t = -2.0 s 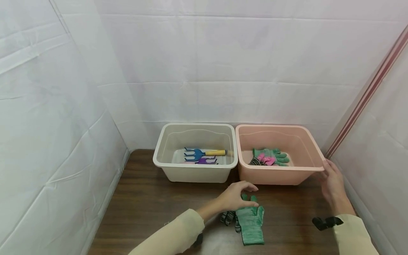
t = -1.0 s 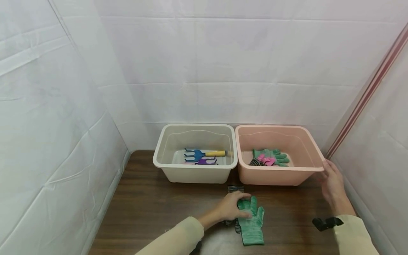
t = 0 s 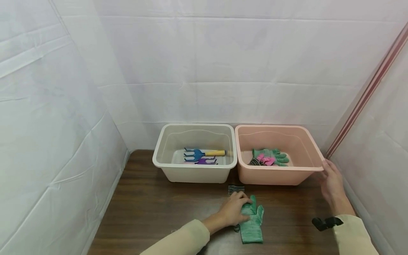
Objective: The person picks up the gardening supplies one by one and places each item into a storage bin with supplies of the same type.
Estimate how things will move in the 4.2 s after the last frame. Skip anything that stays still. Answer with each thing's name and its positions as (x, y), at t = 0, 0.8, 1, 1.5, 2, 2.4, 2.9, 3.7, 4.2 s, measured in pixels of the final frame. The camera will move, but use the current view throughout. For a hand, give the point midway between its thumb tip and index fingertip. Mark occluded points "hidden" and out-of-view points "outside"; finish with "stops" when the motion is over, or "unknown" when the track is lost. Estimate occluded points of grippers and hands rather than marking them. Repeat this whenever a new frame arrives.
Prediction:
green knit glove: (251, 220) (253, 217) (252, 213) (250, 202) (252, 201) (253, 199) (253, 196) (257, 188) (257, 180)
left hand: (246, 206) (244, 200) (244, 197) (243, 191) (241, 189) (241, 187) (242, 184) (244, 178) (244, 172)

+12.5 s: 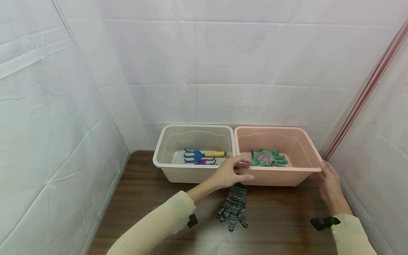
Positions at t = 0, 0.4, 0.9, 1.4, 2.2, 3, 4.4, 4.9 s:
left hand: (247, 167) (245, 171) (243, 173) (239, 180) (236, 189) (235, 196) (231, 199) (230, 200)

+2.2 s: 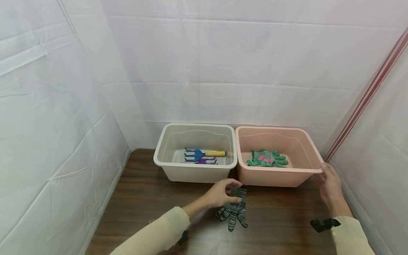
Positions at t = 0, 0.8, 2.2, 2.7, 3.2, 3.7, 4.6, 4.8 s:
black and gray striped glove: (235, 207) (235, 207) (235, 206) (235, 207) (234, 207) (234, 207) (243, 204) (245, 203)
left hand: (236, 189) (235, 196) (231, 199) (229, 200) (228, 199) (229, 198) (239, 194) (241, 193)

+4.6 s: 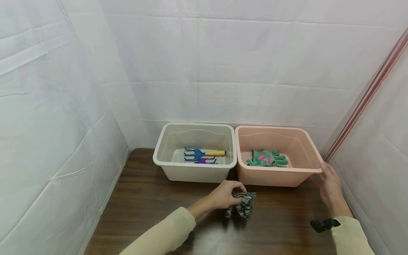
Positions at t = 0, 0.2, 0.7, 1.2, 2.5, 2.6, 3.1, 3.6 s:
black and gray striped glove: (242, 203) (244, 202) (250, 195) (252, 189) (254, 172) (253, 169) (255, 160) (256, 153)
left hand: (238, 193) (241, 192) (245, 186) (247, 179) (249, 161) (248, 160) (248, 152) (248, 145)

